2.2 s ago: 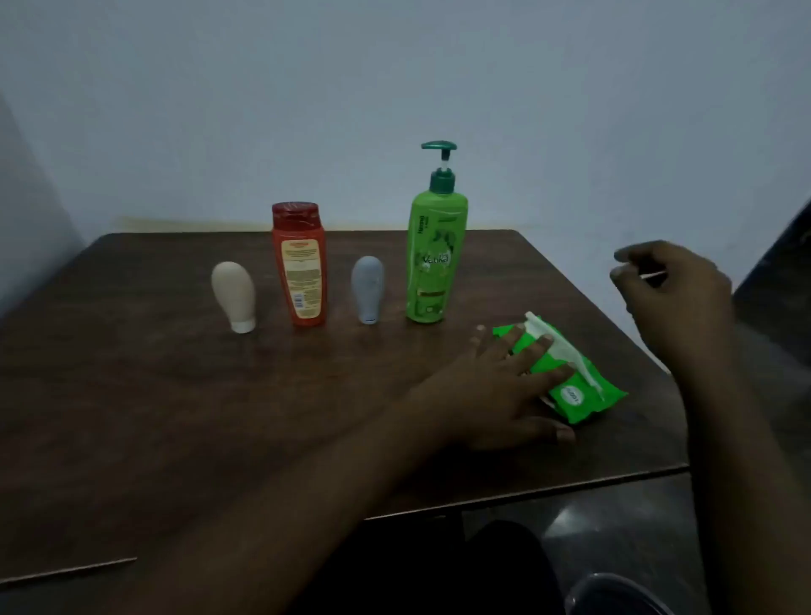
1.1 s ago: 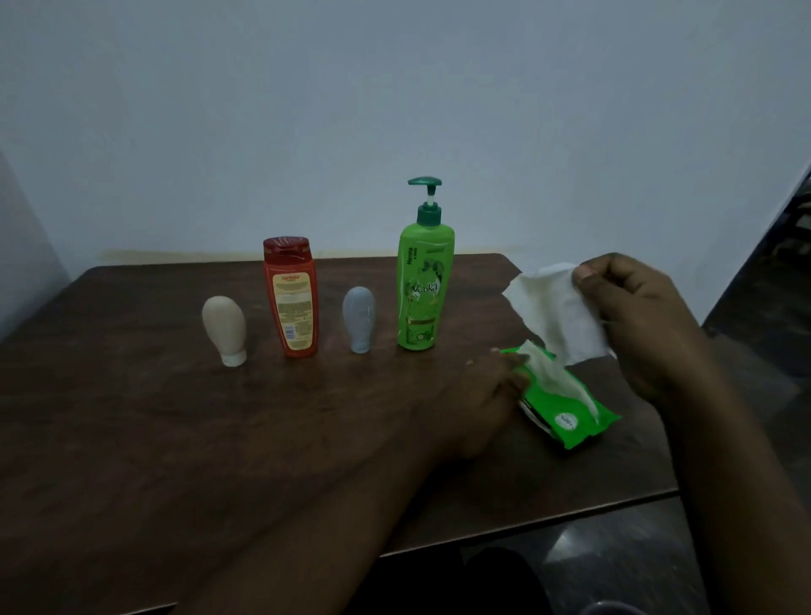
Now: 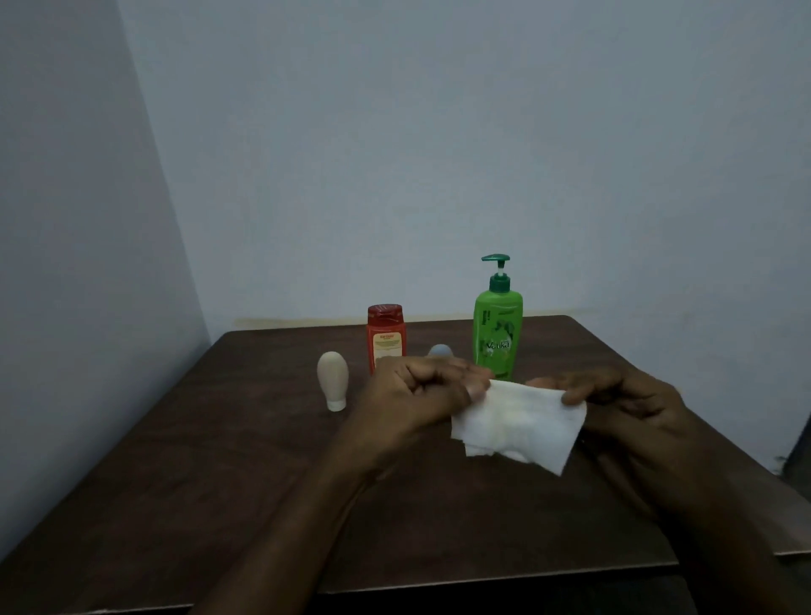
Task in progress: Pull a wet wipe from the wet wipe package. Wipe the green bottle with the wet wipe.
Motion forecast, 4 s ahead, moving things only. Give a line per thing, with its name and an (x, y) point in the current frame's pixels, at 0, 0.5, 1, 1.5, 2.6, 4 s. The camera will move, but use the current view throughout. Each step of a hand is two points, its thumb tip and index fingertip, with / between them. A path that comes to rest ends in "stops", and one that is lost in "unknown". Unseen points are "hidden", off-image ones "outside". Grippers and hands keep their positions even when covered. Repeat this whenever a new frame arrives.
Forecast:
white wet wipe: (518, 424) (497, 458) (525, 443) (531, 443) (426, 455) (441, 438)
green pump bottle: (497, 328) (497, 328) (500, 337) (501, 339) (476, 476) (450, 461)
left hand: (468, 386)/(481, 385) (483, 425)/(486, 403) (521, 296)/(469, 229) (516, 300)/(463, 224) (405, 500)/(397, 465) (394, 497)/(386, 459)
right hand: (585, 391)/(563, 386) (515, 447)/(496, 437) (534, 439)/(522, 429) (547, 436)/(525, 428) (431, 495)/(425, 442) (442, 470)/(437, 416)

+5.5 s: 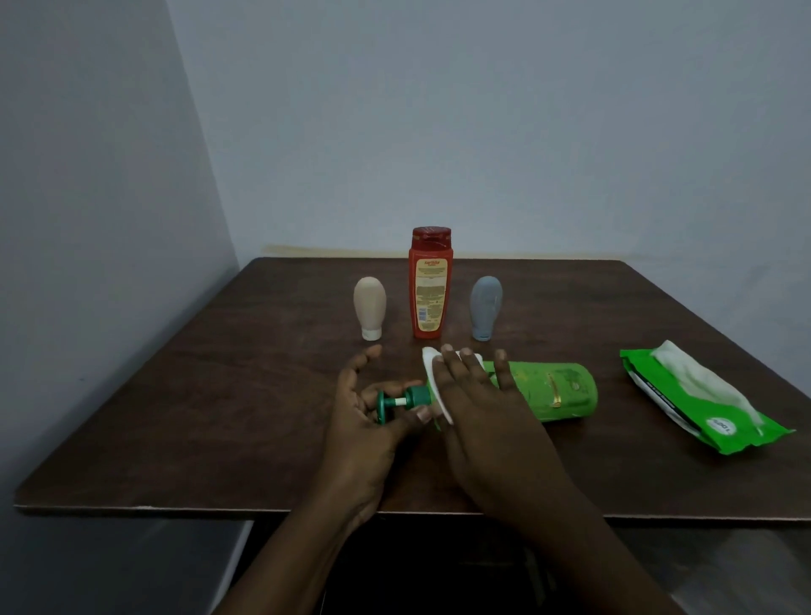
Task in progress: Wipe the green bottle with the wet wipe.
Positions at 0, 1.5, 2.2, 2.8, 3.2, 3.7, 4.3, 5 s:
white wet wipe: (446, 373) (436, 382) (462, 372) (528, 368) (526, 367) (464, 375) (489, 368) (583, 369)
right hand: (446, 409)/(442, 354) (435, 412)/(424, 355) (454, 399)/(456, 349) (512, 398)/(513, 357) (537, 396)/(535, 362) (458, 411)/(462, 355) (483, 392)/(478, 344) (565, 401)/(575, 367)

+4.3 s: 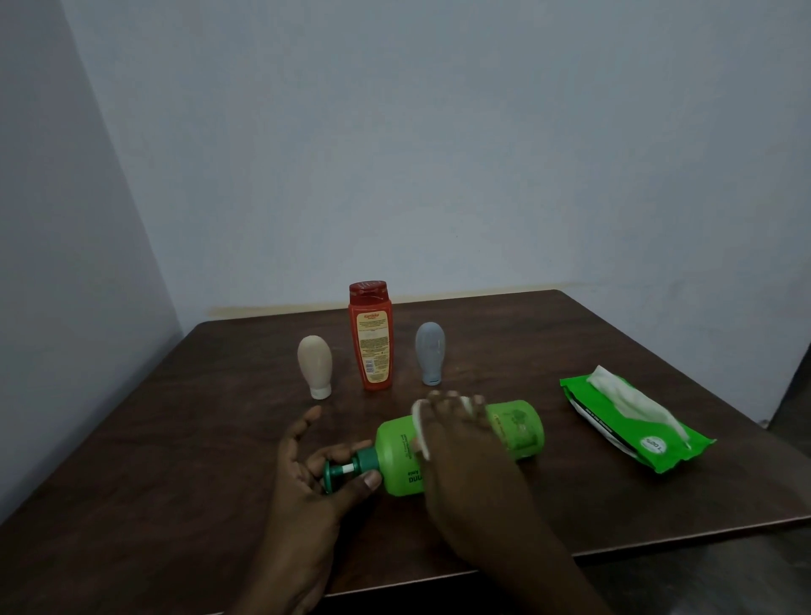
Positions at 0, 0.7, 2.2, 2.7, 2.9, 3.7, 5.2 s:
white wet wipe: (431, 418) (522, 406) (417, 475) (499, 449) (464, 459) (529, 417) (408, 463)
left hand: (380, 486)/(324, 408) (379, 484)/(323, 411) (374, 467)/(284, 404) (374, 469)/(291, 406) (373, 471)/(288, 406) (377, 479)/(300, 402) (379, 479)/(291, 404)
right hand: (426, 445)/(419, 394) (508, 441)/(516, 404) (413, 552)/(405, 476) (477, 510)/(479, 442) (472, 509)/(467, 442) (520, 440)/(522, 403) (400, 528)/(392, 461)

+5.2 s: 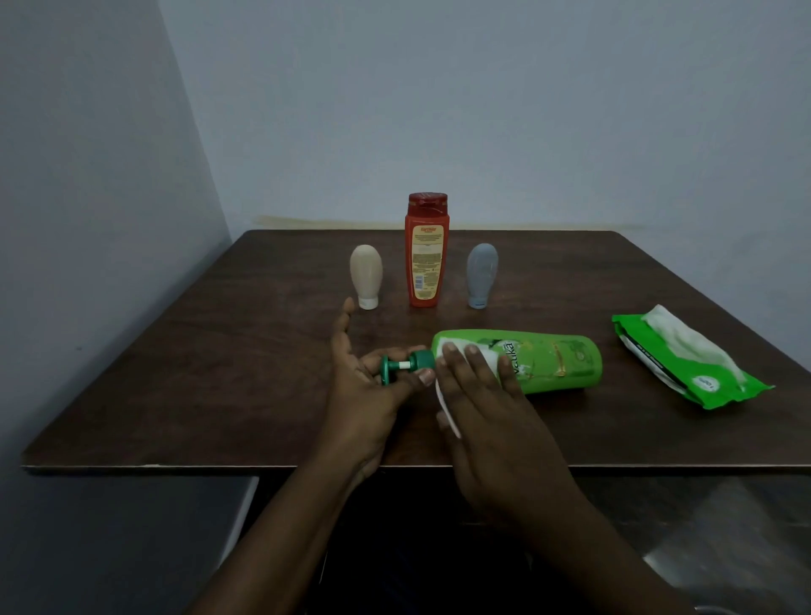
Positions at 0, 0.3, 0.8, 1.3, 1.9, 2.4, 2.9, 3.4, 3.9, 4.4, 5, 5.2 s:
white wet wipe: (461, 366) (443, 339) (507, 341) (503, 345) (585, 333) (578, 288) (584, 319) (592, 339) (566, 317) (497, 350) (547, 343) (447, 362)
green pump bottle: (504, 361) (502, 360) (501, 363) (505, 364) (516, 342) (533, 303) (523, 296) (477, 352) (486, 374) stops
left hand: (432, 378)/(352, 301) (428, 380)/(349, 298) (433, 382)/(359, 299) (434, 384)/(368, 295) (457, 333)/(368, 240) (577, 221)/(539, 154) (518, 229)/(518, 204) (408, 346)/(397, 336) (425, 400)/(403, 370) (422, 407)/(405, 372) (428, 404)/(379, 322) (425, 408)/(385, 325)
right hand: (449, 420)/(445, 363) (425, 383)/(424, 334) (509, 347)/(501, 327) (495, 352)/(496, 322) (575, 326)/(559, 340) (577, 241)/(544, 243) (591, 290)/(561, 294) (620, 308)/(599, 315) (603, 281)/(579, 297) (492, 361)/(489, 330) (541, 356)/(545, 334) (442, 384)/(441, 334)

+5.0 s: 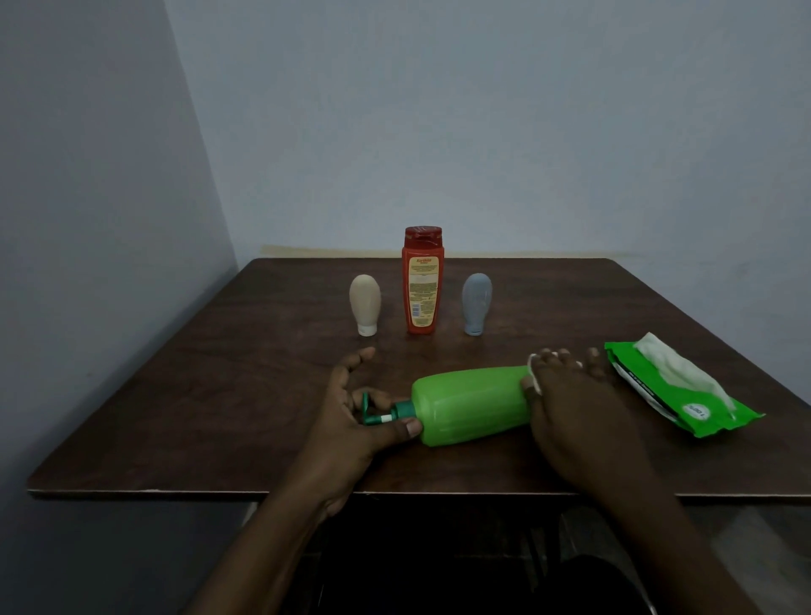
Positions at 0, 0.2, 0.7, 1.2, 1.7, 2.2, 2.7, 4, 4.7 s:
white wet wipe: (537, 372) (439, 391) (553, 368) (415, 394) (445, 416) (513, 392) (555, 388) (511, 379) (490, 415)
left hand: (420, 433)/(374, 351) (418, 437)/(380, 354) (417, 429)/(372, 351) (404, 421)/(354, 344) (410, 429)/(360, 347) (410, 424)/(361, 342) (411, 423)/(368, 340) (412, 423)/(361, 340) (405, 411)/(346, 347)
right hand: (531, 385)/(536, 363) (434, 412)/(434, 363) (545, 385)/(544, 356) (408, 423)/(406, 378) (436, 462)/(436, 404) (498, 441)/(508, 380) (530, 427)/(536, 375) (506, 382)/(509, 363) (488, 471)/(495, 410)

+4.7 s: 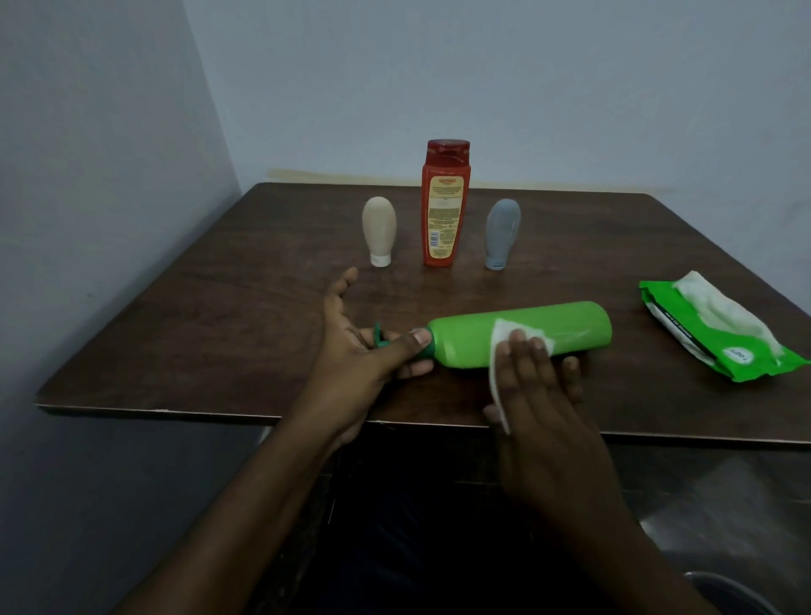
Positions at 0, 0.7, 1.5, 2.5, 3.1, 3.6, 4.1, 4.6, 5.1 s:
white wet wipe: (514, 349) (601, 328) (505, 344) (514, 306) (530, 262) (632, 176) (612, 231) (616, 230) (579, 345)
green pump bottle: (504, 336) (507, 337) (510, 345) (512, 327) (500, 292) (557, 266) (566, 269) stops
left hand: (424, 341)/(360, 272) (425, 340)/(359, 269) (430, 352)/(360, 263) (438, 362)/(366, 248) (439, 294)/(338, 182) (573, 169)/outside (586, 174)/outside (588, 181)/outside (575, 187)/outside
right hand: (509, 404)/(520, 344) (586, 369)/(614, 326) (489, 402)/(495, 338) (520, 332)/(505, 287) (534, 264)/(497, 252) (624, 154)/(592, 206) (618, 211)/(619, 209) (621, 214)/(603, 207) (574, 325)/(566, 324)

